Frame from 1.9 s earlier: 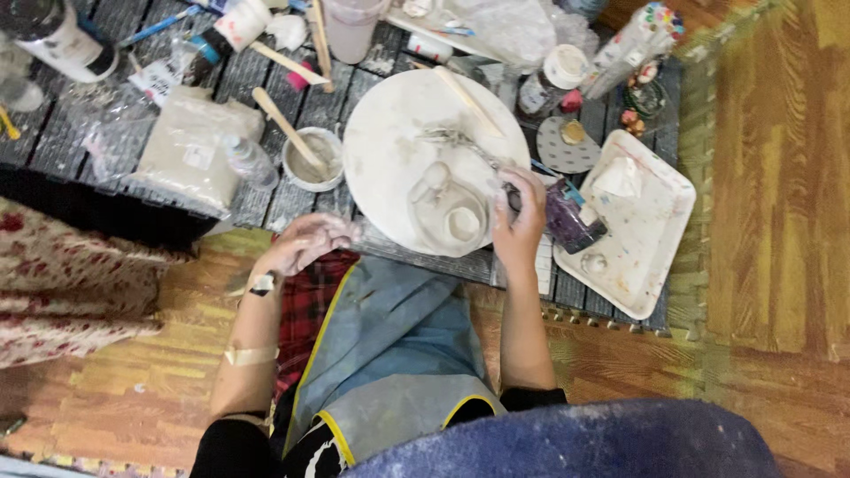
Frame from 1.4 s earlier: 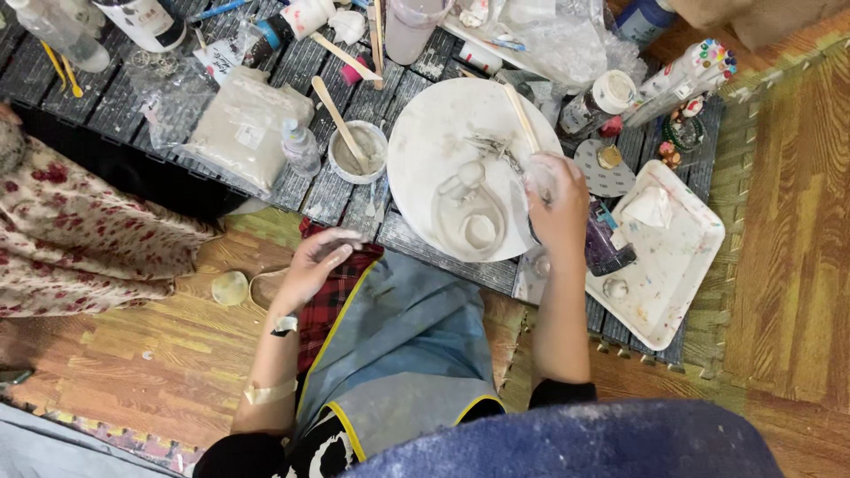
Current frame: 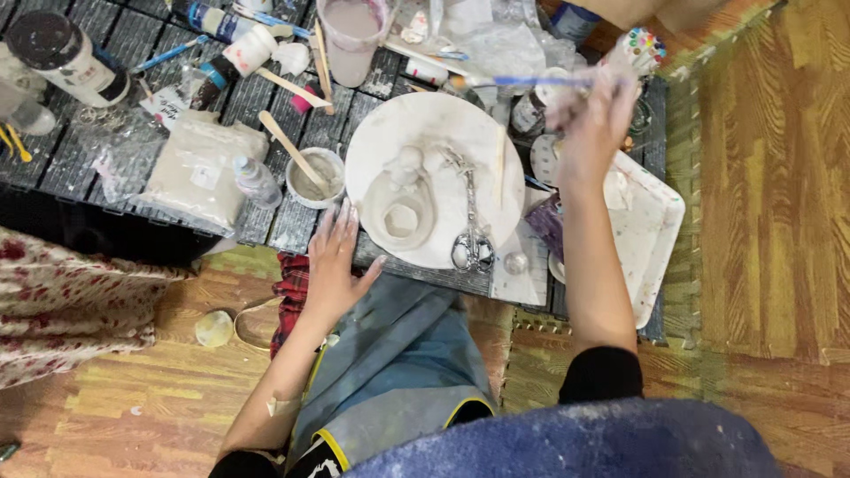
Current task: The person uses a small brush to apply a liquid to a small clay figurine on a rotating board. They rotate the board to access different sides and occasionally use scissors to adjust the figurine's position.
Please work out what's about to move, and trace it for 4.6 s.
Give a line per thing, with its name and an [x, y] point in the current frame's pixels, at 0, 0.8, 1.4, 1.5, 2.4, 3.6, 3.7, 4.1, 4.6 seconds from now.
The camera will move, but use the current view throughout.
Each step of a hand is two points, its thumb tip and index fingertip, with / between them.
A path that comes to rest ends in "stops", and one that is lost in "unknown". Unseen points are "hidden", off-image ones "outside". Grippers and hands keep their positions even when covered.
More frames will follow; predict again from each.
small blue paintbrush: [529, 81] [530, 280] [519, 260] [527, 265] [547, 271] [519, 222] [532, 174] [377, 19] [492, 155]
grey clay figurine: [400, 202] [496, 204] [496, 204] [496, 204] [496, 204] [432, 210] [425, 208] [389, 180] [381, 136]
ornate silver scissors: [470, 216] [489, 142] [487, 142] [487, 142] [487, 142] [485, 183] [484, 186] [450, 238] [398, 211]
flat wooden modelling knife: [501, 167] [429, 110] [428, 111] [428, 111] [428, 111] [487, 120] [489, 123] [481, 163] [469, 223]
left hand: [383, 261]/[352, 211] [425, 286]/[426, 252] [425, 287]/[427, 257] [423, 286]/[425, 257] [400, 271]/[402, 244] [393, 267]/[368, 220] [380, 255]/[361, 203] [337, 267]/[328, 221] [335, 253]/[337, 212]
right hand: [610, 75]/[601, 76] [555, 307]/[551, 296] [539, 278]/[533, 270] [548, 284]/[542, 275] [579, 287]/[578, 277] [542, 230]/[550, 229] [546, 183]/[556, 185] [385, 5]/[391, 4] [535, 153]/[515, 153]

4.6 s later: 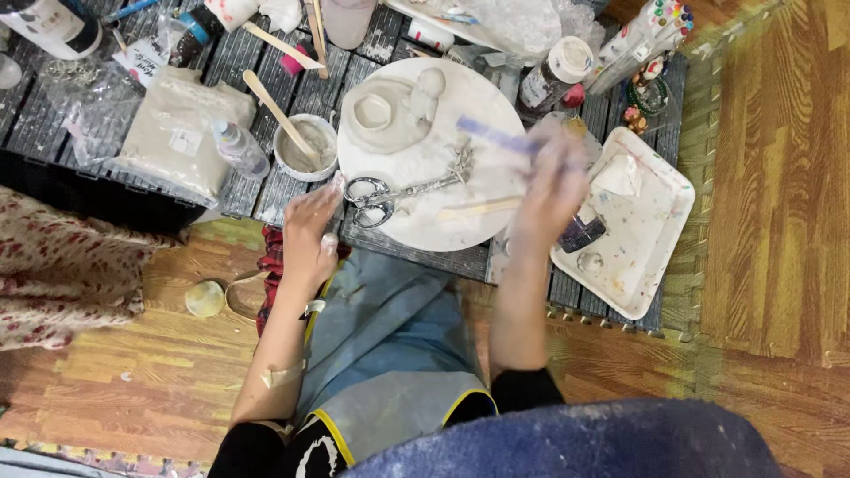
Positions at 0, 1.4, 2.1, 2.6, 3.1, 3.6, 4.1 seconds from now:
small blue paintbrush: [507, 139] [419, 206] [451, 191] [442, 197] [442, 208] [454, 212] [469, 227]
grey clay figurine: [392, 112] [391, 147] [391, 147] [391, 147] [391, 160] [387, 168] [393, 182]
ornate silver scissors: [405, 193] [439, 218] [439, 218] [439, 218] [446, 226] [458, 210] [468, 210]
flat wooden modelling knife: [481, 208] [522, 197] [522, 197] [522, 197] [524, 181] [516, 177] [507, 172]
left hand: [336, 232]/[340, 189] [387, 281]/[369, 245] [394, 291]/[377, 247] [395, 293]/[378, 248] [402, 300]/[392, 261] [404, 297]/[391, 274] [391, 275]/[384, 252]
right hand: [554, 140]/[532, 139] [433, 231]/[421, 211] [483, 186]/[482, 170] [475, 195]/[472, 178] [475, 207]/[477, 183] [484, 207]/[482, 190] [489, 239]/[486, 227]

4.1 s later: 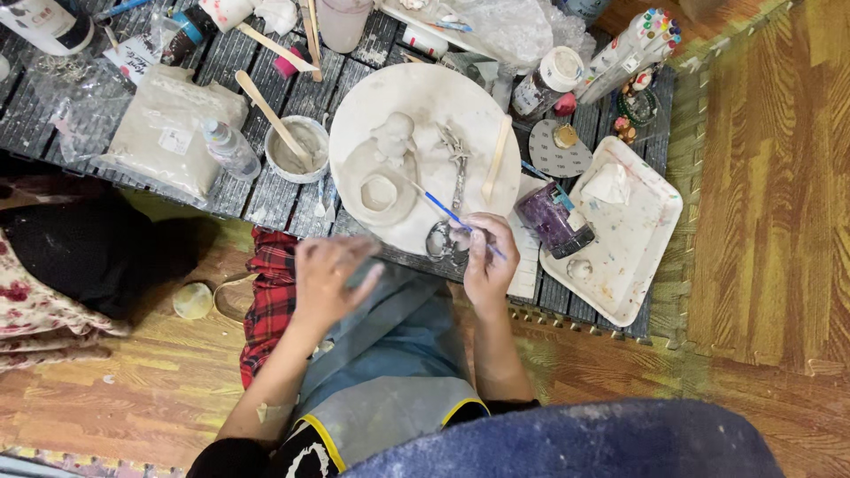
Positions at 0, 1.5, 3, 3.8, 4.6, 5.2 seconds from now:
small blue paintbrush: [457, 219] [499, 255] [485, 244] [523, 262] [465, 257] [463, 258]
grey clay figurine: [381, 171] [395, 183] stops
ornate silver scissors: [457, 199] [471, 185] stops
flat wooden modelling knife: [497, 158] [507, 128] stops
left hand: [379, 268]/[372, 244] [352, 246]/[349, 227] [391, 267]/[400, 249] [387, 266]/[392, 242] [390, 267]/[382, 233] [377, 254]/[351, 209]
right hand: [477, 231]/[474, 218] [531, 258]/[525, 250] [520, 264]/[520, 249] [561, 268]/[559, 257] [491, 270]/[489, 256] [503, 275]/[495, 262]

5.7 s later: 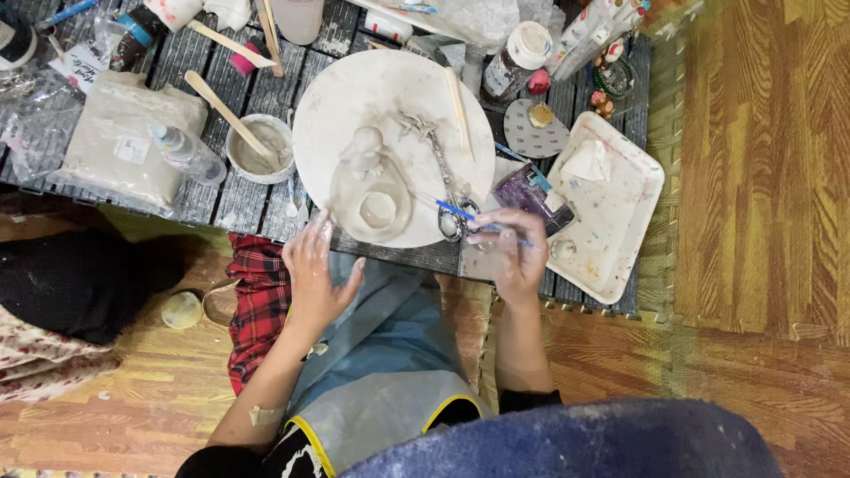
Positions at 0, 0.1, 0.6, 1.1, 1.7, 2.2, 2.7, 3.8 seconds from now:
small blue paintbrush: [471, 218] [462, 223] [458, 238] [455, 208] [464, 235] [465, 248] [508, 268] [505, 254]
grey clay figurine: [371, 186] [371, 186] [365, 187] [368, 185] [374, 186] [394, 194] [439, 194] [453, 189]
ornate silver scissors: [444, 177] [444, 177] [444, 177] [444, 177] [444, 177] [457, 162] [459, 127] [461, 120]
flat wooden modelling knife: [460, 114] [460, 114] [460, 114] [460, 114] [460, 114] [458, 94] [426, 74] [411, 78]
left hand: [362, 261]/[329, 222] [365, 262]/[329, 218] [377, 238]/[334, 182] [391, 225]/[340, 169] [334, 239]/[304, 192] [347, 243]/[322, 201] [382, 269]/[368, 234] [407, 276]/[406, 247]
right hand: [505, 229]/[498, 216] [489, 236]/[480, 225] [502, 257]/[488, 240] [499, 226]/[487, 214] [511, 252]/[501, 236] [500, 280]/[487, 264] [563, 280]/[551, 271] [518, 273]/[517, 264]

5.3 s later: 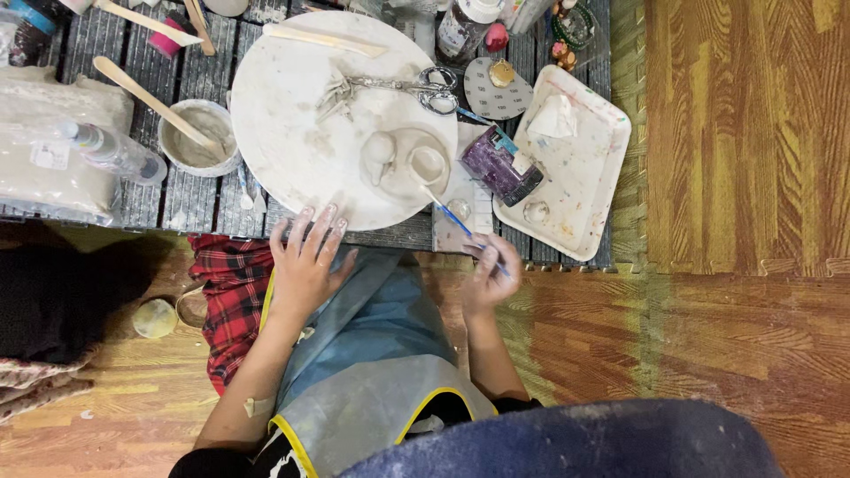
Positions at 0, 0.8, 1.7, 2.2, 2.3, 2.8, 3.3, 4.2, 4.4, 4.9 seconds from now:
round white turntable board: [344, 121] [351, 124] [351, 124] [351, 124] [351, 124] [351, 124] [351, 124] [338, 138] [337, 144] [330, 135]
small blue paintbrush: [465, 228] [454, 227] [458, 220] [476, 197] [469, 196] [476, 194] [491, 216] [392, 207] [363, 210] [388, 216]
grey clay figurine: [406, 161] [406, 161] [406, 161] [406, 161] [406, 161] [406, 161] [406, 161] [291, 171] [279, 162] [285, 165]
ornate silver scissors: [400, 85] [400, 85] [400, 85] [400, 85] [400, 85] [400, 85] [400, 85] [379, 174] [369, 185] [374, 176]
flat wooden modelling knife: [324, 40] [324, 40] [324, 40] [324, 40] [324, 40] [324, 40] [324, 40] [403, 121] [408, 145] [407, 126]
left hand: [352, 251]/[341, 222] [354, 252]/[348, 225] [361, 251]/[351, 222] [356, 249]/[342, 221] [355, 249]/[342, 221] [346, 247]/[330, 215] [343, 246]/[327, 214] [289, 251]/[252, 206] [283, 243]/[246, 202] [293, 254]/[256, 215]
right hand: [491, 248]/[494, 235] [471, 249]/[481, 234] [476, 234]/[481, 223] [504, 217]/[512, 204] [494, 202]/[502, 188] [502, 207]/[505, 191] [525, 220]/[523, 208] [433, 220]/[415, 209] [407, 230]/[389, 221] [435, 247]/[413, 229]

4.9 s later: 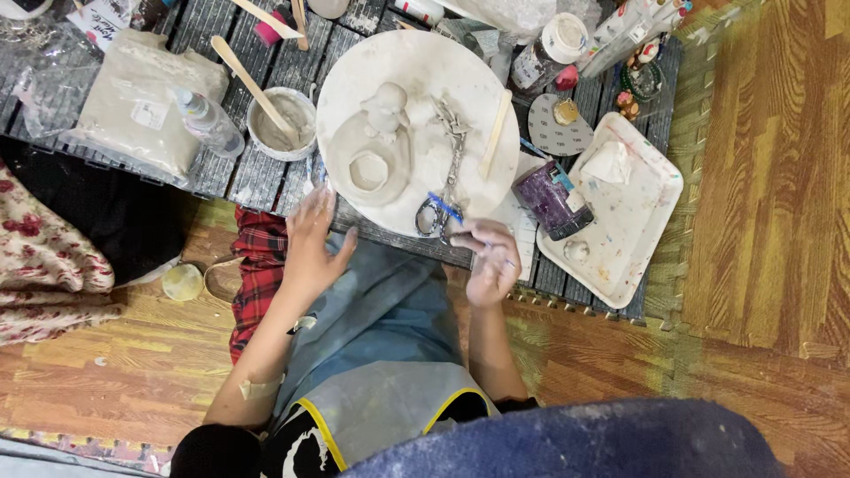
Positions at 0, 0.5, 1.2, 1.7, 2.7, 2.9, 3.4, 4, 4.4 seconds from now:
small blue paintbrush: [456, 215] [447, 202] [468, 216] [463, 207] [447, 209] [452, 208] [442, 210] [445, 215] [443, 241]
grey clay figurine: [371, 146] [371, 146] [371, 146] [378, 162] [387, 173] stops
flat wooden modelling knife: [495, 134] [495, 134] [495, 134] [493, 125] [482, 111] stops
left hand: [353, 235]/[331, 191] [360, 242]/[333, 200] [362, 244]/[336, 202] [367, 234]/[338, 190] [380, 253]/[349, 207] [379, 254]/[348, 207] [380, 255]/[352, 210] [382, 257]/[356, 212] [389, 254]/[364, 209]
right hand: [494, 252]/[475, 232] [501, 211]/[480, 199] [514, 233]/[499, 210] [509, 219]/[495, 206] [483, 218]/[472, 201] [486, 212]/[475, 195] [478, 221]/[469, 203] [500, 230]/[490, 214] [498, 261]/[483, 245]

